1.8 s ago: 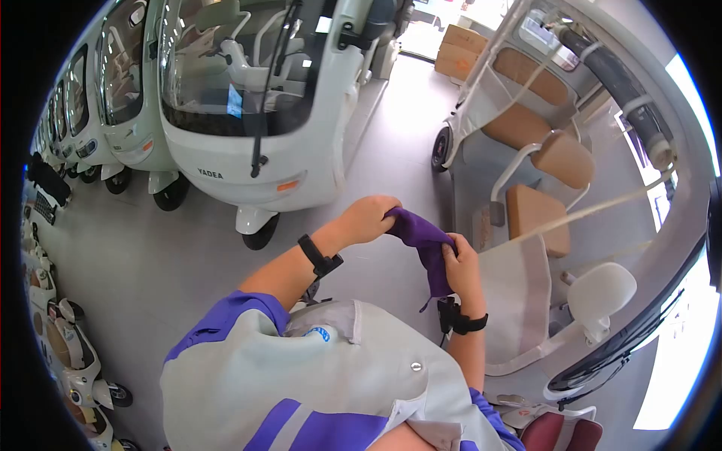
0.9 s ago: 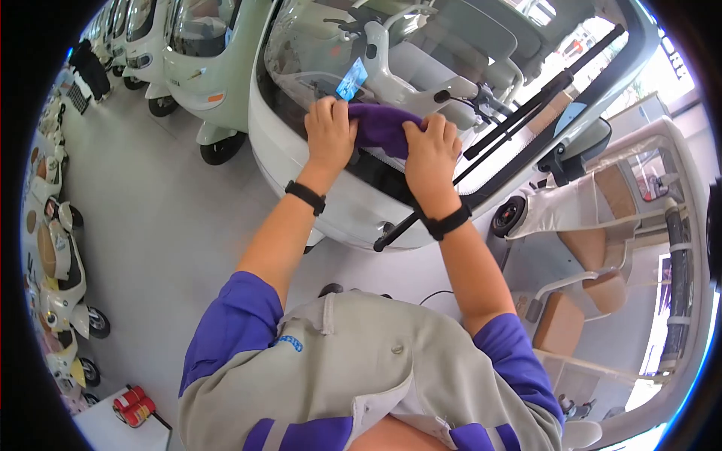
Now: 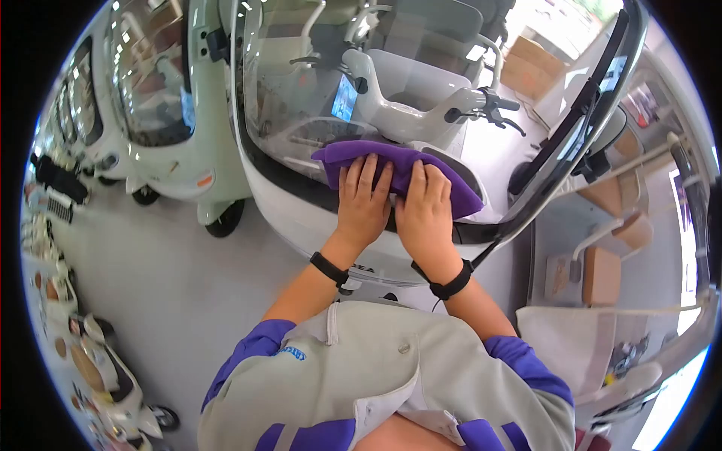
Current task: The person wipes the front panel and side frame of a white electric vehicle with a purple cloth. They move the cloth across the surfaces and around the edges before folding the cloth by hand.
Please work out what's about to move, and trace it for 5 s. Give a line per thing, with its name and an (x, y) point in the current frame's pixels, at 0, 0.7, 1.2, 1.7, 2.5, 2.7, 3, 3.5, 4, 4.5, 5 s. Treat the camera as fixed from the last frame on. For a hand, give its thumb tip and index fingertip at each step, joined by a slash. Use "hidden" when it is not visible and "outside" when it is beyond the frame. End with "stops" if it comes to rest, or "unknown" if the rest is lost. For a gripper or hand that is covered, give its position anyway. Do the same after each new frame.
purple cloth: (397, 169) (350, 173) (354, 207) (303, 154) (241, 127) (237, 65) (251, 113) (238, 75) outside outside (236, 3)
left hand: (383, 191)/(388, 163) (333, 169)/(345, 159) (328, 213)/(340, 204) (288, 161)/(290, 146) (232, 133)/(235, 117) (223, 76)/(226, 56) (237, 123)/(240, 106) (232, 87)/(236, 65) (229, 4)/outside outside (228, 16)/outside
right hand: (403, 195)/(417, 159) (376, 185)/(369, 172) (369, 224)/(362, 212) (318, 173)/(309, 152) (248, 142)/(243, 127) (256, 82)/(248, 63) (259, 141)/(250, 119) (248, 116)/(239, 94) (241, 32)/(235, 9) (238, 29)/(232, 7) (240, 56)/(235, 31)

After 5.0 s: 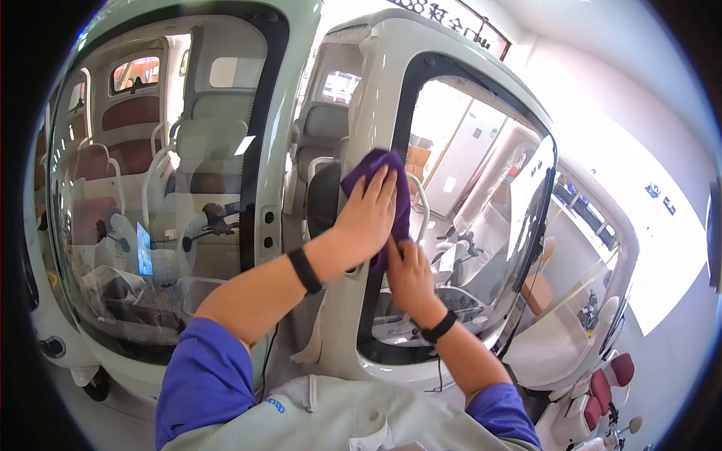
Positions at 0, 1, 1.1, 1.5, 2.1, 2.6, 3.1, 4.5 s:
purple cloth: (385, 198) (406, 125) (407, 128) (422, 73) (430, 64) (408, 146) (411, 84) (383, 274)
left hand: (386, 215)/(391, 185) (400, 133)/(408, 107) (400, 133)/(410, 106) (415, 81)/(424, 57) (421, 79)/(436, 62) (414, 159)/(417, 134) (409, 101)/(415, 75) (378, 297)/(382, 270)
right hand: (395, 262)/(389, 234) (414, 190)/(412, 156) (416, 199)/(411, 164) (437, 128)/(439, 95) (449, 105)/(447, 78) (420, 210)/(422, 173) (434, 123)/(431, 95) (393, 307)/(394, 285)

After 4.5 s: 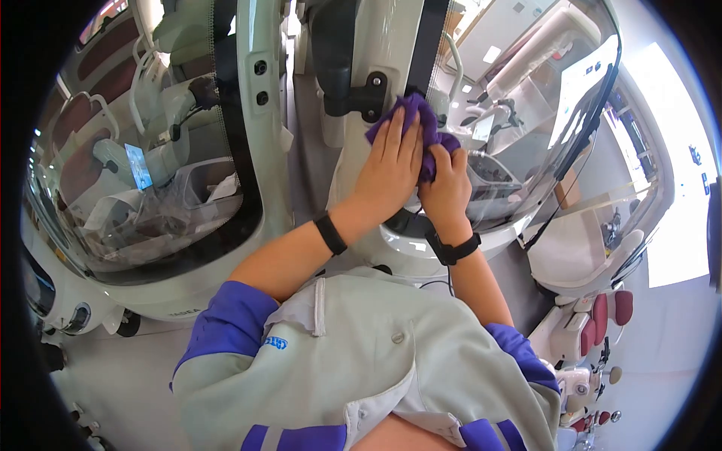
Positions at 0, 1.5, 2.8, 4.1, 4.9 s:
purple cloth: (417, 131) (416, 242) (512, 235) (466, 246) (496, 238)
left hand: (411, 161)/(417, 126) (396, 262)/(413, 247) (495, 256)/(512, 238) (448, 268)/(461, 254) (479, 254)/(490, 240)
right hand: (428, 174)/(431, 147) (423, 263)/(423, 248) (512, 254)/(515, 239) (470, 264)/(475, 245) (495, 247)/(504, 236)

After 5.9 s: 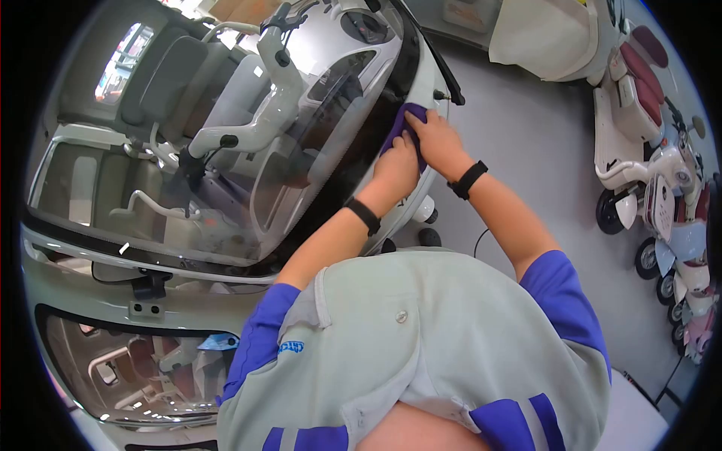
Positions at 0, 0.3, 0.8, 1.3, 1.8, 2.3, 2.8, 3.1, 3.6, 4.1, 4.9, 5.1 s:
purple cloth: (406, 129) (386, 156) (415, 103) (418, 89) (390, 147) (333, 238) (292, 278) (311, 266) (395, 149) (417, 89) (356, 254) (324, 277)
left hand: (413, 164)/(403, 134) (400, 198)/(388, 162) (424, 142)/(406, 101) (431, 117)/(409, 86) (397, 177)/(378, 149) (332, 257)/(325, 233) (293, 289)/(282, 273) (313, 281)/(303, 261) (400, 185)/(390, 154) (424, 123)/(420, 107) (345, 272)/(348, 263) (314, 291)/(316, 284)
right hand: (414, 132)/(408, 116) (387, 173)/(386, 154) (421, 116)/(415, 100) (426, 97)/(421, 84) (397, 159)/(392, 139) (348, 241)/(338, 222) (309, 283)/(298, 267) (326, 269)/(312, 257) (406, 148)/(397, 133) (423, 94)/(423, 84) (367, 256)/(371, 236) (340, 283)/(335, 265)

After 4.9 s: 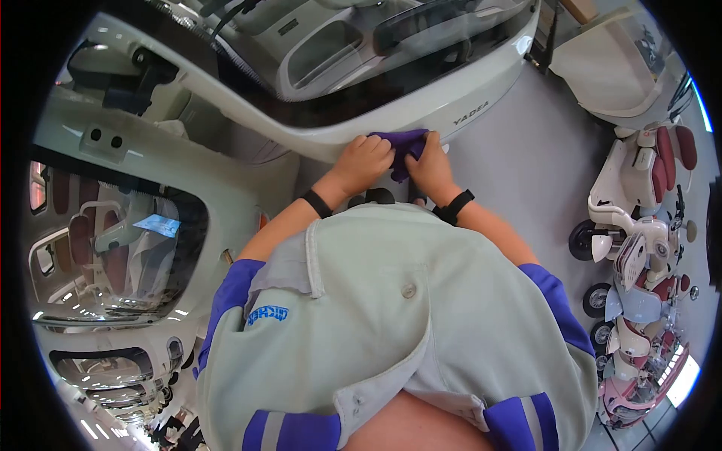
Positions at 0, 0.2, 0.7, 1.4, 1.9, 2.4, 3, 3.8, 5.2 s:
purple cloth: (402, 148) (356, 159) (234, 114) (202, 95) (253, 114) (284, 139) (248, 126) (197, 86) hidden
left hand: (384, 161)/(392, 153) (337, 171)/(344, 163) (248, 138)/(228, 121) (228, 119)/(200, 109) (267, 140)/(247, 129) (291, 162)/(279, 147) (274, 150)/(234, 130) (233, 126)/(208, 96) unknown
right hand: (411, 155)/(423, 138) (368, 173)/(374, 149) (246, 134)/(214, 125) (225, 103)/(192, 101) (269, 124)/(247, 118) (298, 152)/(280, 146) (277, 140)/(239, 127) (225, 77)/(194, 64) unknown

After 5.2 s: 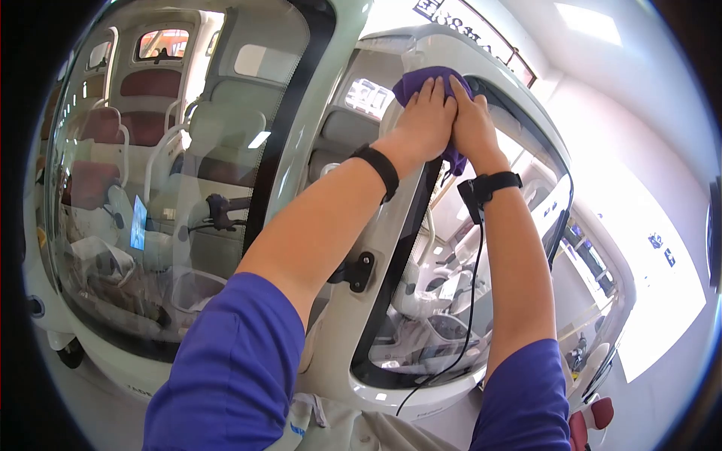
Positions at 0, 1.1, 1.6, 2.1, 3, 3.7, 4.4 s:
purple cloth: (440, 99) (358, 329) (343, 350) (340, 383) (417, 410) (434, 405) (436, 402)
left hand: (443, 123)/(448, 96) (348, 352)/(351, 331) (337, 365)/(333, 343) (330, 393)/(332, 382) (414, 422)/(425, 416) (429, 416)/(438, 409) (429, 412)/(438, 406)
right hand: (457, 107)/(453, 77) (365, 354)/(358, 326) (347, 372)/(347, 349) (353, 398)/(350, 383) (416, 419)/(429, 408) (429, 419)/(441, 406) (435, 414)/(444, 401)

